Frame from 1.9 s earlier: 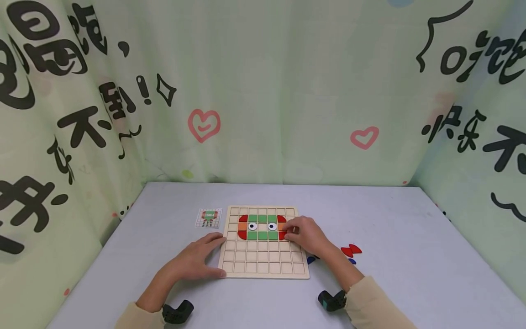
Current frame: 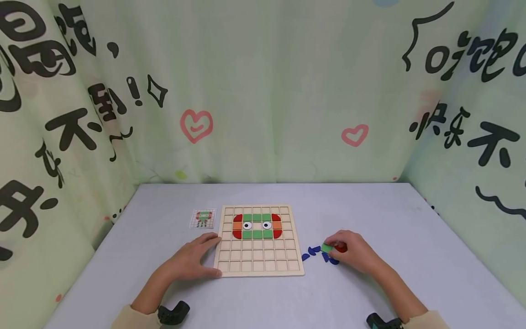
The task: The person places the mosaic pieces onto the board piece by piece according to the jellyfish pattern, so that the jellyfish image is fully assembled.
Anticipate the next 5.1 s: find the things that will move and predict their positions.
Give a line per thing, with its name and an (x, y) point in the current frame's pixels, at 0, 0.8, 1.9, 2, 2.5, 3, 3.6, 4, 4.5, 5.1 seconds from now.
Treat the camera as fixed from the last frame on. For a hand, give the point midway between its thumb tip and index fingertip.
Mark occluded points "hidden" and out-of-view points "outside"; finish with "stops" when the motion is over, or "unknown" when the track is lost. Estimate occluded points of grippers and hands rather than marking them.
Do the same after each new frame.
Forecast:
green square tile: (326, 248) (299, 243) (260, 245) stops
red quarter-circle tile: (340, 247) (340, 247) (340, 247) (340, 247) (340, 247) (340, 247) (340, 247) (340, 247) (340, 248) (324, 243)
right hand: (331, 247) (307, 243) (270, 243) (268, 243) (272, 242) (298, 240) (329, 242) (342, 246) (347, 246) (329, 242)

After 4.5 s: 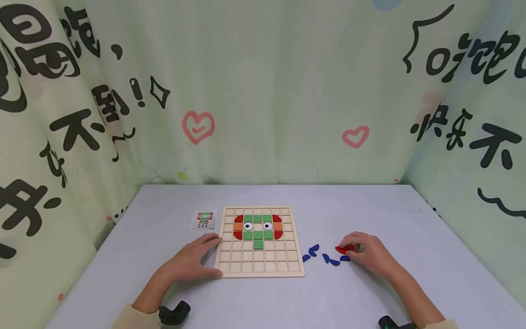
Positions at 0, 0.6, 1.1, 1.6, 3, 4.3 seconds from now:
red quarter-circle tile: (341, 249) (324, 244) (308, 241) (281, 243) (260, 246) (247, 245)
right hand: (347, 248) (330, 244) (315, 240) (289, 243) (266, 242) (255, 244)

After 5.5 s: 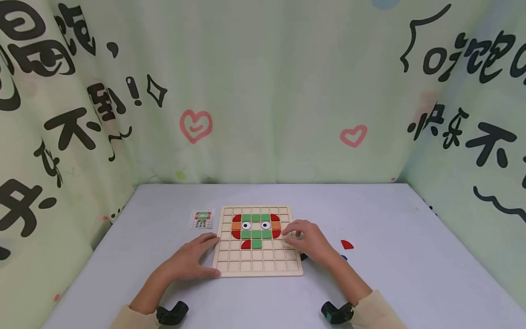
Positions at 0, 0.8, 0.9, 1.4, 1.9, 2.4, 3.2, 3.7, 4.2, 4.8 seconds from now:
red quarter-circle tile: (347, 244) (346, 244) (346, 244) (344, 243) (326, 241) (293, 241) (270, 244) stops
right hand: (291, 237) (347, 242) (350, 243) (346, 244) (328, 241) (295, 241) (274, 243) (272, 242) (283, 240) (316, 242)

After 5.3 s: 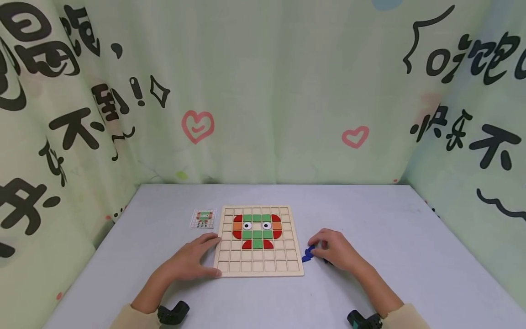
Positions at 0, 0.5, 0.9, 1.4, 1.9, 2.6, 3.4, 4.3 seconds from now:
blue semicircle tile: (311, 248) (309, 246) (306, 246) (297, 245) (276, 253) (270, 255) stops
right hand: (316, 247) (311, 244) (308, 244) (301, 246) (281, 253) (278, 253) (310, 251) (310, 246)

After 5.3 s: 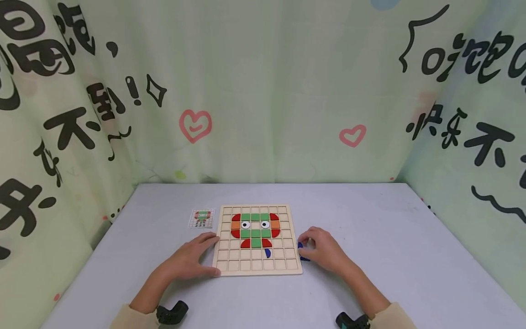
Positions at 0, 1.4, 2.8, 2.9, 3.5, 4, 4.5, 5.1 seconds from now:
blue semicircle tile: (300, 245) (270, 265) stops
blue semicircle tile: (305, 259) hidden (307, 254) (306, 254) (283, 254) (261, 252) (256, 253) (256, 254)
right hand: (304, 245) (295, 255) (312, 252) (311, 253) (290, 254) (266, 251) (264, 250) (306, 246)

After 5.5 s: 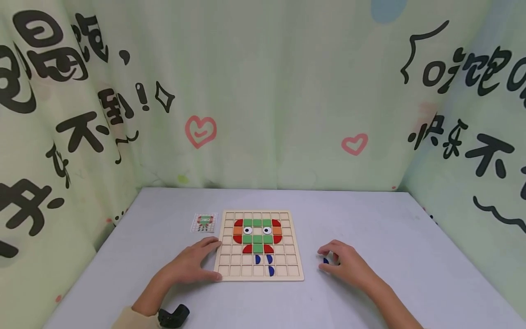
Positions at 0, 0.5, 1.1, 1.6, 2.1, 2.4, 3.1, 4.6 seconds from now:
blue semicircle tile: (325, 261) (325, 263) (316, 260) (280, 263) (261, 269) stops
blue semicircle tile: (333, 267) (333, 267) (333, 267) (333, 267) (333, 267) (333, 267) hidden (310, 252)
right hand: (324, 258) (330, 261) (320, 260) (286, 263) (268, 268) (266, 268) (300, 259) (314, 254)

